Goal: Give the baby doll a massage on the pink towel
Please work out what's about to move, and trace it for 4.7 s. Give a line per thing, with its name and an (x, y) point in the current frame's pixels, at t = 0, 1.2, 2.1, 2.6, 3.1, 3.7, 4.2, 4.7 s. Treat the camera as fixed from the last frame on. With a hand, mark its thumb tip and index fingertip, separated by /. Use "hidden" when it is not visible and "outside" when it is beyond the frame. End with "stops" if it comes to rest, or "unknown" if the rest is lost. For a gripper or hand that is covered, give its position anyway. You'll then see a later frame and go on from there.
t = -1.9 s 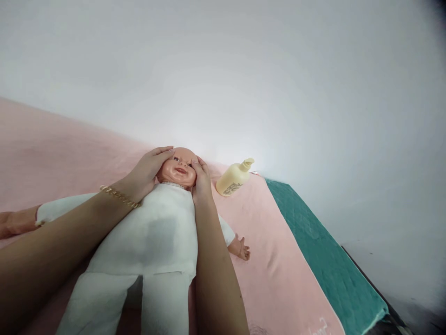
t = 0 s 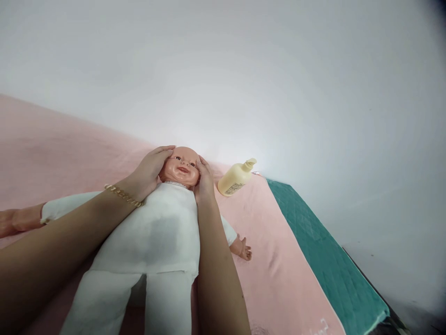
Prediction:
left hand: (176, 152)/(177, 148) (176, 152)/(178, 149) (182, 151)/(180, 149) (176, 154)/(178, 149) (179, 149)/(180, 146) (179, 148)/(182, 145) (185, 151)/(183, 146) (182, 152)/(182, 147)

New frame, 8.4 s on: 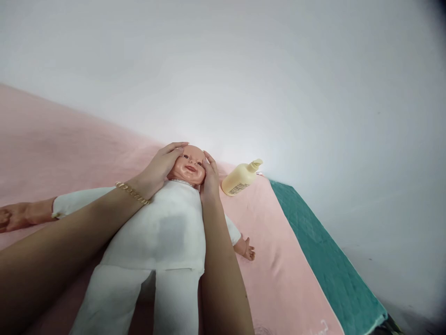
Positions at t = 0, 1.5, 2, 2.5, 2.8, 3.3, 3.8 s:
baby doll with white cloth body: (169, 228) (166, 227) (165, 229) (161, 229) (158, 227) (165, 226) (166, 226)
right hand: (203, 159)/(204, 153) (201, 164)/(207, 156) (188, 179)/(206, 163) (187, 180)/(205, 163) (183, 180)/(204, 162) (191, 179)/(204, 162) (188, 180)/(205, 163)

